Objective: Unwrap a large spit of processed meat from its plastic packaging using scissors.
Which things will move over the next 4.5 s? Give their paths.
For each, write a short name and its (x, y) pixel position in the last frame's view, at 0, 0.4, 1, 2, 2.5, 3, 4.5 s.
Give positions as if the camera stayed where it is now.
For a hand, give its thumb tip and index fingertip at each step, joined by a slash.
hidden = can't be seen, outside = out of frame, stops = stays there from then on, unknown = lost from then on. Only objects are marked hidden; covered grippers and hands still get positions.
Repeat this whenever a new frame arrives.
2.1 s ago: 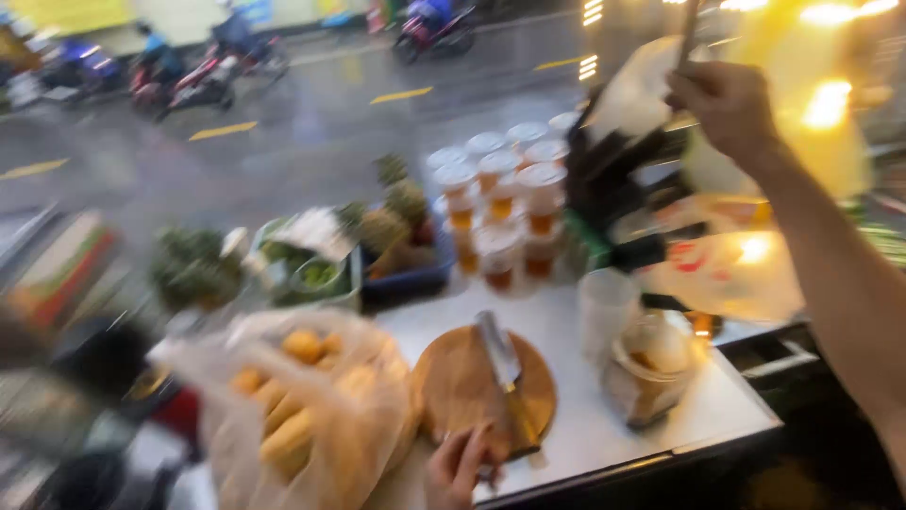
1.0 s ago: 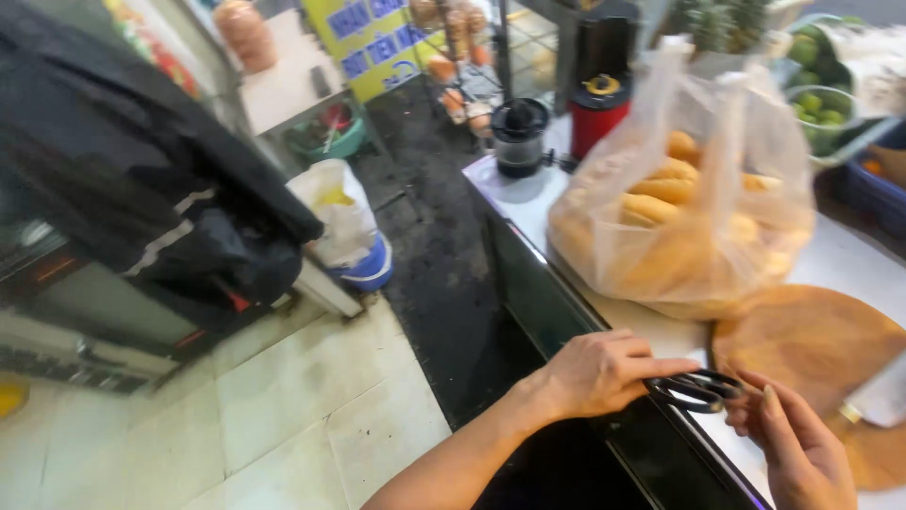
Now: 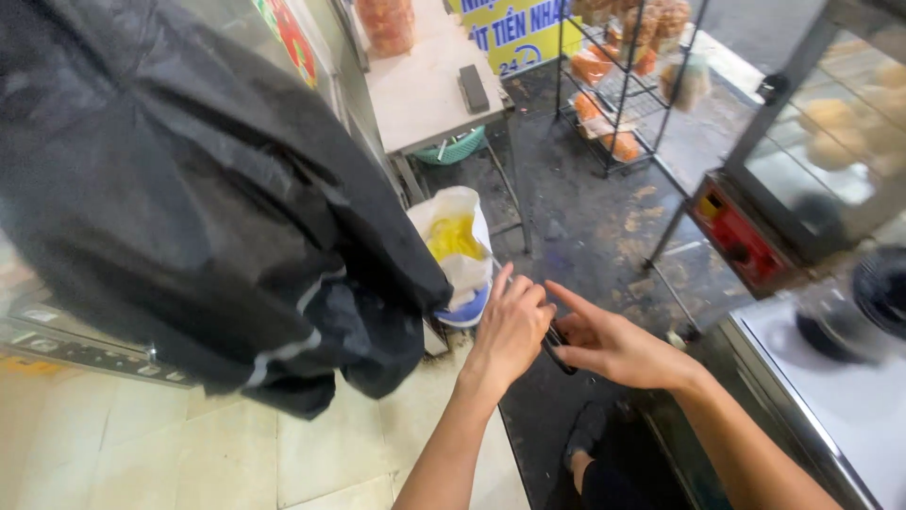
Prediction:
black-handled scissors: (555, 344) (537, 126) (493, 45) (454, 31) outside outside outside
left hand: (551, 313)/(546, 313) (503, 149)/(489, 108) (500, 50)/(511, 58) (454, 28)/(456, 30) outside outside outside
right hand: (563, 354)/(546, 285) (536, 138)/(531, 141) (509, 41)/(501, 33) (484, 46)/(462, 51) (459, 27)/(440, 37) (425, 19)/(412, 29) (408, 8)/(393, 12)

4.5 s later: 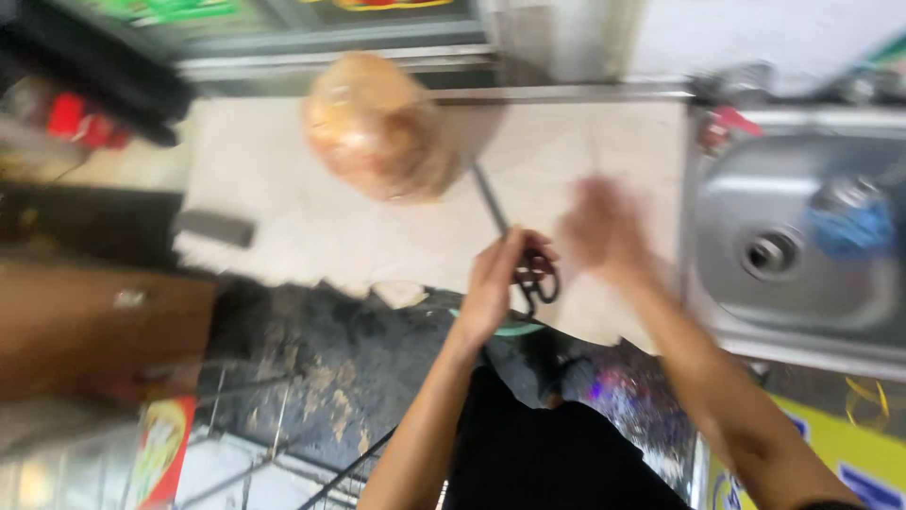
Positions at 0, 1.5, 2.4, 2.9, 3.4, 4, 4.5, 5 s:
black-handled scissors: (510, 244) (429, 147) (431, 126) (437, 133) (440, 149) (463, 98) (434, 117) (451, 121)
plastic-wrapped meat spit: (382, 127) (328, 120) (344, 123) (354, 126) (351, 126) (361, 125) (357, 122) (354, 117)
left hand: (513, 231)/(542, 248) (344, 133)/(318, 94) (366, 129)/(294, 77) (364, 163)/(306, 74) (339, 155)/(329, 75) (375, 141)/(314, 78) (372, 145)/(312, 80) (369, 144)/(307, 80)
right hand: (566, 228)/(583, 193) (413, 178)/(433, 152) (431, 132)/(440, 157) (437, 136)/(454, 167) (440, 158)/(446, 176) (474, 103)/(487, 136) (433, 120)/(445, 153) (426, 144)/(461, 146)

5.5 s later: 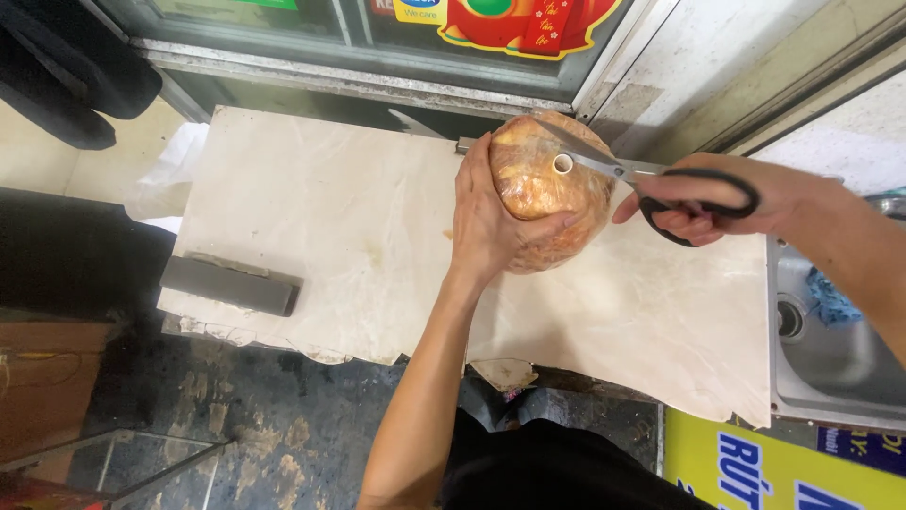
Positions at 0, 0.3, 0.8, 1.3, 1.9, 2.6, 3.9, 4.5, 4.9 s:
black-handled scissors: (630, 177) (620, 171) (663, 161) (702, 258) (770, 280) (734, 232) (770, 223) (730, 297) (730, 297)
plastic-wrapped meat spit: (549, 190) (551, 190) (555, 195) (554, 200) (570, 202) (560, 196) (563, 197) (559, 199) (556, 201)
left hand: (572, 223)/(485, 135) (577, 225)/(493, 134) (574, 226)/(495, 136) (564, 170)/(542, 120) (556, 128)/(542, 124) (505, 129)/(504, 131) (515, 128)/(510, 127) (529, 128)/(515, 130) (526, 131)/(514, 128)
right hand: (635, 188)/(630, 221) (624, 183)/(637, 217) (633, 181)/(636, 191) (662, 269)/(661, 268) (701, 287)/(672, 296) (650, 252)/(621, 252) (650, 218)/(629, 234) (632, 246)/(634, 214) (605, 189)/(598, 159)

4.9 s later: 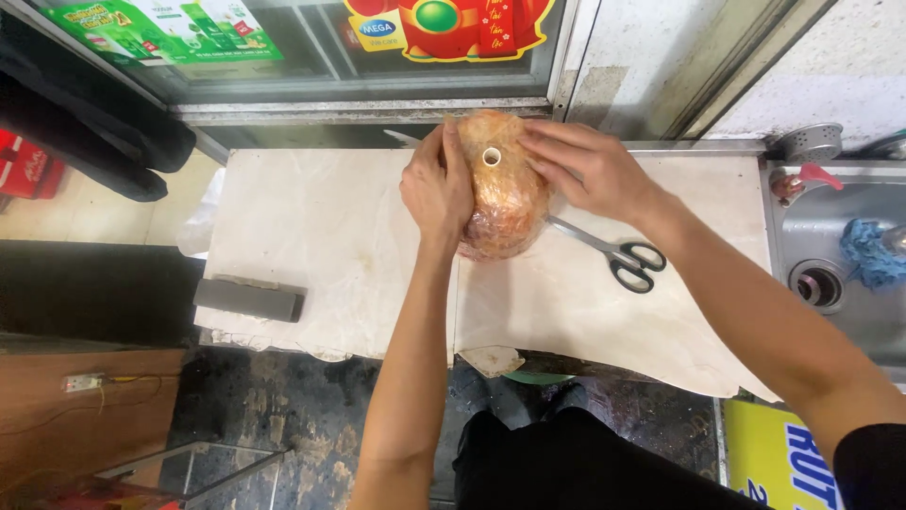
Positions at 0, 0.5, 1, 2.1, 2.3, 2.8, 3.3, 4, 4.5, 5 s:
black-handled scissors: (609, 251) (609, 251) (609, 251) (609, 251) (609, 251) (609, 251) (609, 251) (609, 251) (682, 216) (663, 215)
plastic-wrapped meat spit: (493, 184) (497, 185) (500, 184) (516, 194) (513, 195) (505, 188) (519, 197) (540, 195) (511, 197) (492, 190)
strip of clear tape: hidden hidden hidden hidden hidden (594, 182) (608, 200) (661, 216) stops
left hand: (449, 124)/(448, 124) (452, 130)/(448, 125) (488, 142)/(458, 123) (512, 167)/(512, 139) (511, 168)/(507, 134) (485, 169)/(480, 148) (503, 177)/(503, 152) (528, 150)/(529, 133) (480, 186)/(467, 164) (541, 248)/(554, 259)
right hand: (535, 166)/(523, 140) (542, 104)/(546, 115) (528, 100)/(525, 111) (630, 183)/(630, 161) (533, 145)/(537, 111) (652, 163)/(633, 179) (638, 185)/(627, 200) (590, 258)/(610, 296) (691, 245)/(701, 218) (683, 250)/(696, 222)

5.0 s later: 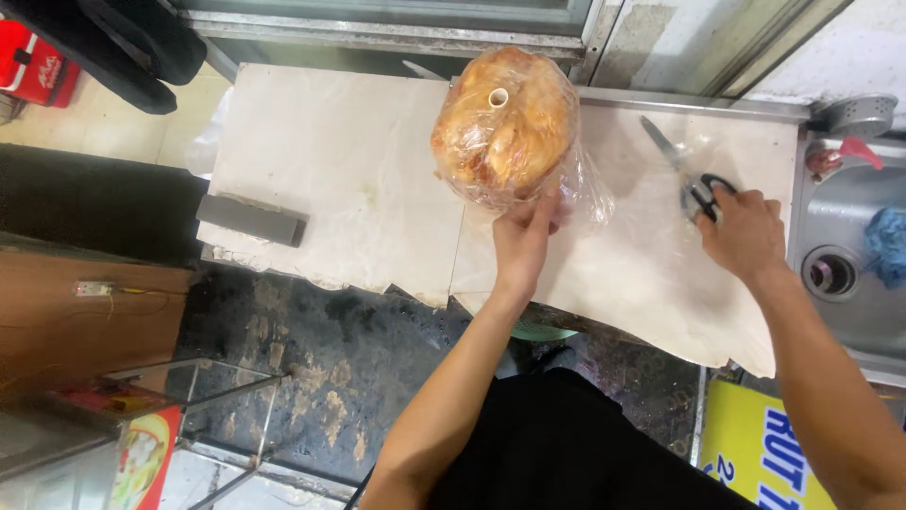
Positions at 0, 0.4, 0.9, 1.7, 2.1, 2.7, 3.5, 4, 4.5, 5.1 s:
black-handled scissors: (684, 173) (697, 189) (816, 130) (502, 172) (481, 195) (487, 217) (680, 214) (695, 228) (695, 228) (675, 216)
plastic-wrapped meat spit: (505, 127) (491, 122) (490, 137) (458, 150) (456, 152) (488, 135) (481, 126) (505, 126) (514, 135) (501, 137)
left hand: (548, 195)/(561, 209) (493, 198)/(507, 207) (481, 216)/(497, 215) (493, 226)/(513, 237) (500, 234)/(524, 258) (539, 230)/(559, 244) (459, 187)/(453, 185) (546, 114)/(534, 69) unknown
right hand: (699, 218)/(718, 191) (701, 238)/(724, 188) (792, 178)/(784, 160) (503, 185)/(556, 179) (481, 213)/(535, 208) (474, 234)/(529, 224) (674, 237)/(703, 227) (510, 191)/(517, 215) (547, 215)/(562, 236) (680, 257)/(701, 232)

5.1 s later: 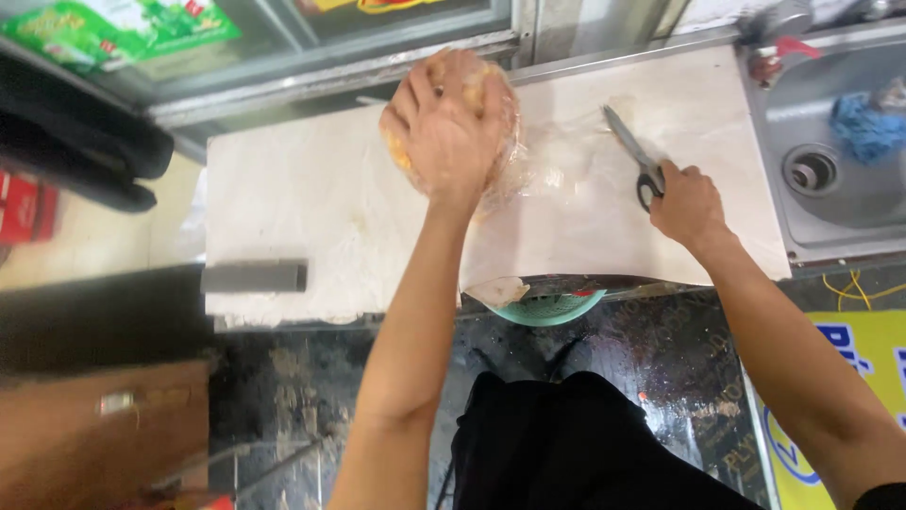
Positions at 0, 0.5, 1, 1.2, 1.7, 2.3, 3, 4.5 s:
black-handled scissors: (641, 160) (653, 137) (539, 189) (538, 168) (589, 141) (640, 139) (640, 139) (612, 150)
plastic-wrapped meat spit: (456, 127) (458, 130) (462, 130) (467, 127) (474, 131) (461, 127) (448, 92) (425, 134)
left hand: (499, 86)/(461, 51) (494, 83)/(458, 54) (489, 81)/(452, 49) (491, 86)/(455, 50) (479, 87)/(456, 51) (477, 82)/(448, 52) (497, 74)/(476, 28) (436, 197)/(438, 198)
right hand: (659, 198)/(670, 169) (626, 163)/(652, 161) (554, 191)/(509, 220) (545, 174)/(497, 206) (574, 137)/(564, 160) (555, 137)/(558, 131) (516, 140)/(512, 173) (626, 179)/(633, 155)

